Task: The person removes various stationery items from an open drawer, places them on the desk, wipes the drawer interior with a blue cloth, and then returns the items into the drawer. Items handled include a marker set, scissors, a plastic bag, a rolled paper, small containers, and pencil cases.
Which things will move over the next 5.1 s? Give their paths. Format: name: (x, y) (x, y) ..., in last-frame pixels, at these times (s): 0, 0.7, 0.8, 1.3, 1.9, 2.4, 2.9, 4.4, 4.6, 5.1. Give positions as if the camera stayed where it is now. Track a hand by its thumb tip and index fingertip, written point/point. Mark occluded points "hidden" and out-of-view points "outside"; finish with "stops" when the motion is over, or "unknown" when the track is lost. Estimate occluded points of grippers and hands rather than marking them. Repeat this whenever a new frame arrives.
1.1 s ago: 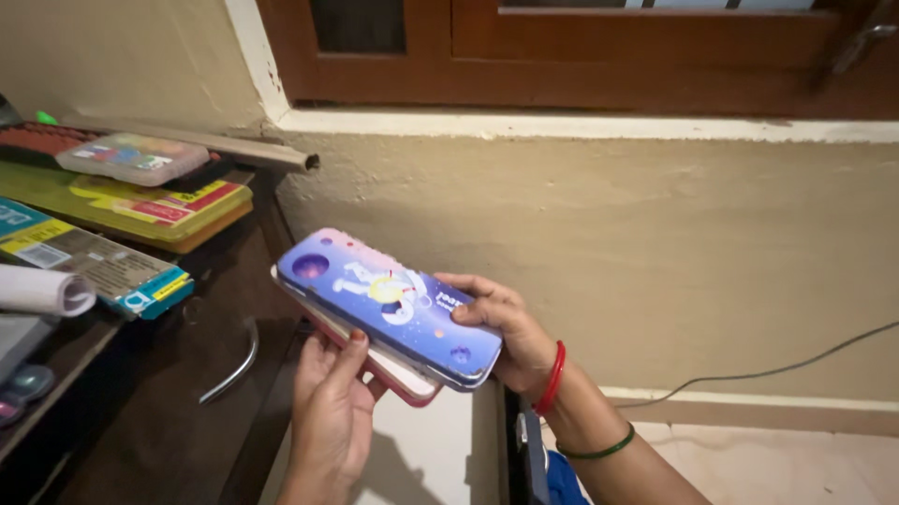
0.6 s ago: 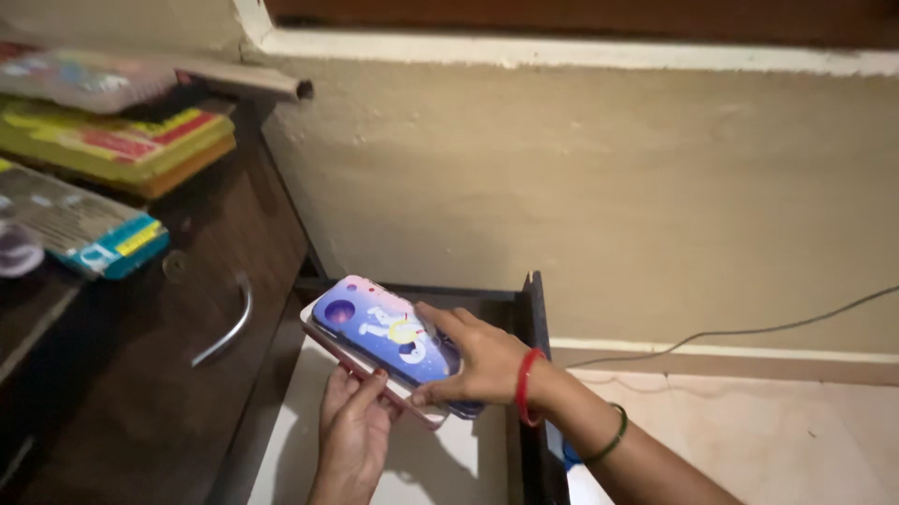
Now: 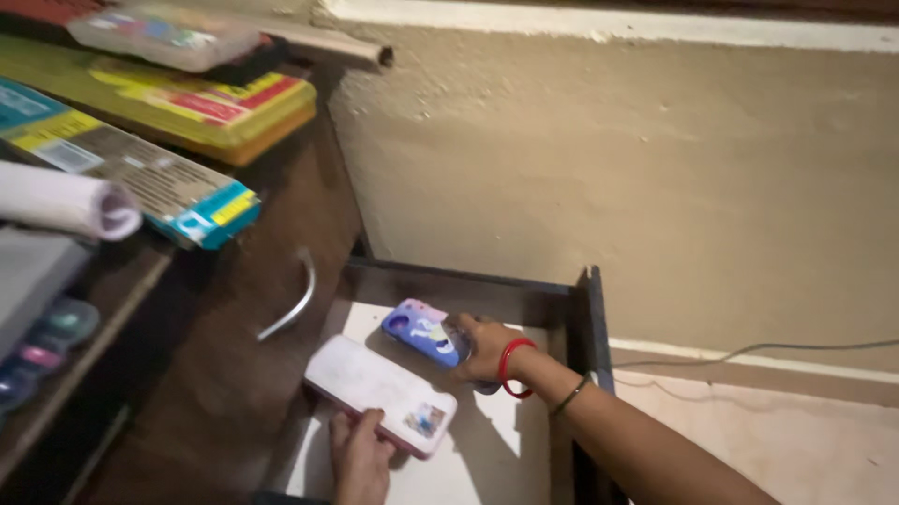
blue astronaut pencil case: (433, 338) (379, 325) (379, 328) (388, 322) (370, 339) stops
left hand: (379, 409)/(364, 396) (382, 423)/(373, 406) (383, 421)/(374, 403) (392, 429)/(382, 407) (385, 391)/(372, 380) (397, 401)/(385, 401) (377, 364)/(352, 355) unknown
right hand: (451, 383)/(454, 323) (413, 371)/(392, 318) (415, 371)/(391, 320) (418, 346)/(395, 317) (420, 359)/(425, 344) (426, 388)/(453, 343) (414, 364)/(431, 346) unknown

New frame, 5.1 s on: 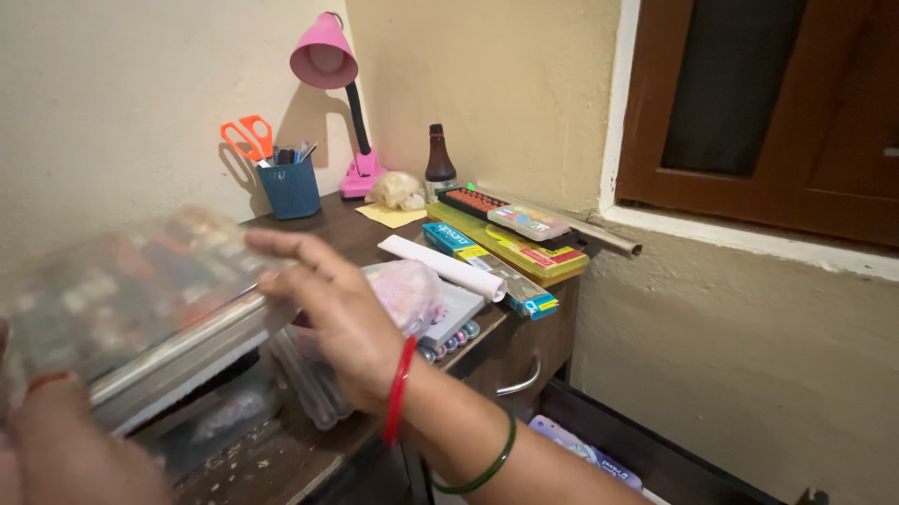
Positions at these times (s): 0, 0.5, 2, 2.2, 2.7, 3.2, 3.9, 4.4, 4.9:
clear plastic box of crayons: (140, 311) (400, 216) (673, 462) (649, 487) (590, 474) (583, 463) (569, 454) stops
plastic container with dark lid: (211, 421) (211, 421) (211, 421) (211, 421) (211, 421) (211, 421) (211, 421) (211, 421) (156, 375)
left hand: (91, 340)/(31, 275) (348, 274)/(293, 197) (635, 476)/(629, 465) (616, 504)/(603, 487) (567, 491)/(556, 478) (558, 489)/(554, 475) (578, 406)/(567, 386) (424, 370)/(438, 342) (89, 389)/(67, 373)
right hand: (268, 279)/(246, 244) (526, 226)/(496, 188) (768, 470)/(758, 463) (712, 502)/outside (634, 503)/(645, 503) (629, 491)/(638, 490) (605, 396)/(605, 380) (505, 320)/(487, 302) (227, 329)/(267, 304)

